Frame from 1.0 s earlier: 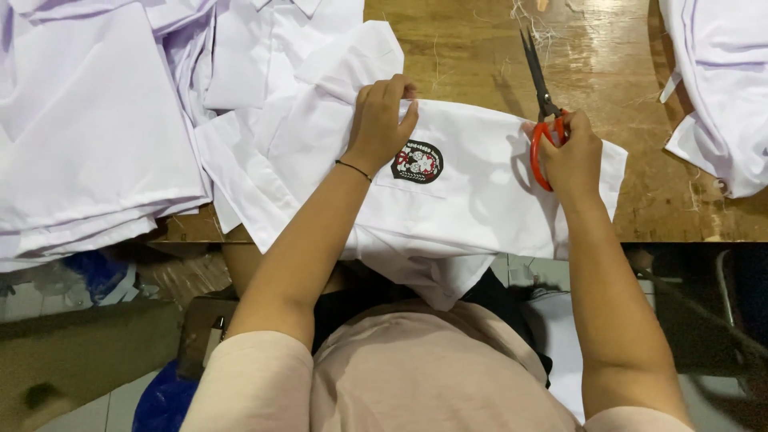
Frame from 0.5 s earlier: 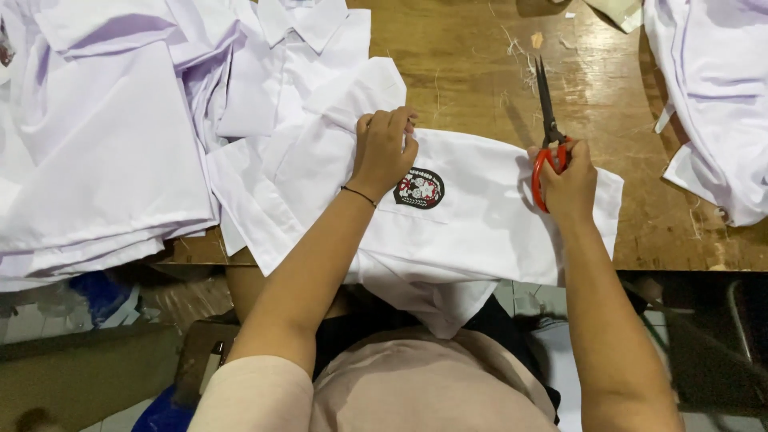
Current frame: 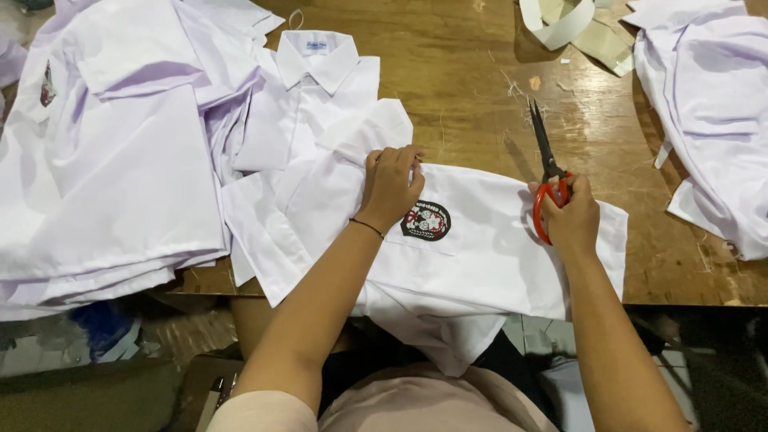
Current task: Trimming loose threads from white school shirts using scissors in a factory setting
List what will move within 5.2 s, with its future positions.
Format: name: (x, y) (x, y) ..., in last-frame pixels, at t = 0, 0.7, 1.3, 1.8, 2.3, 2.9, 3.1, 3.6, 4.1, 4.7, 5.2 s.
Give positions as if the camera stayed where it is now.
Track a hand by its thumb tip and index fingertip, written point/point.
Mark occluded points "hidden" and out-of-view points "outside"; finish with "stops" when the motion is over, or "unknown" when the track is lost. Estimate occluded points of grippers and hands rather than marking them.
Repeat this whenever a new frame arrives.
red-handled scissors: (551, 173) (551, 171) (554, 170) (587, 172) (613, 175) (632, 174) (635, 177) (662, 204) (667, 215) (728, 176) (679, 179)
white school shirt with black crest and red flag patch: (414, 246) (413, 244) (414, 246) (410, 242) (417, 235) (427, 231) (419, 232) (428, 228) (427, 231) (432, 226) (423, 220)
left hand: (415, 171)/(421, 156) (416, 170)/(421, 158) (416, 172)/(421, 160) (438, 180)/(447, 169) (546, 237)/(545, 222) (547, 179)/(534, 188) (527, 133)/(509, 151) (519, 194)/(526, 184) (532, 220)/(524, 216) (522, 151)/(533, 150) (504, 160)/(517, 152)
right hand: (527, 184)/(555, 189) (531, 183)/(559, 187) (529, 186)/(552, 188) (567, 183)/(581, 189) (594, 180)/(603, 190) (611, 182)/(621, 194) (621, 189)/(632, 197) (641, 213)/(649, 222) (630, 235)/(655, 232) (659, 183)/(693, 194) (640, 191)/(662, 196)

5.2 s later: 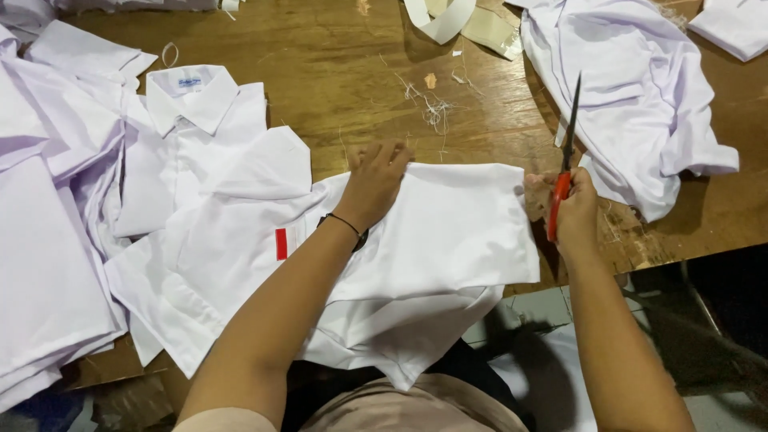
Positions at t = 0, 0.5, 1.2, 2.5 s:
red-handled scissors: (565, 166) (538, 235) (530, 242) (492, 264)
white school shirt with black crest and red flag patch: (330, 252) (328, 261) (325, 265) (307, 271)
left hand: (401, 173)/(410, 163) (470, 267)/(473, 261) (458, 293)/(467, 294) (398, 297)/(404, 293)
right hand: (533, 182)/(555, 183) (515, 245)/(528, 248) (514, 250)/(525, 257) (473, 273)/(469, 280)

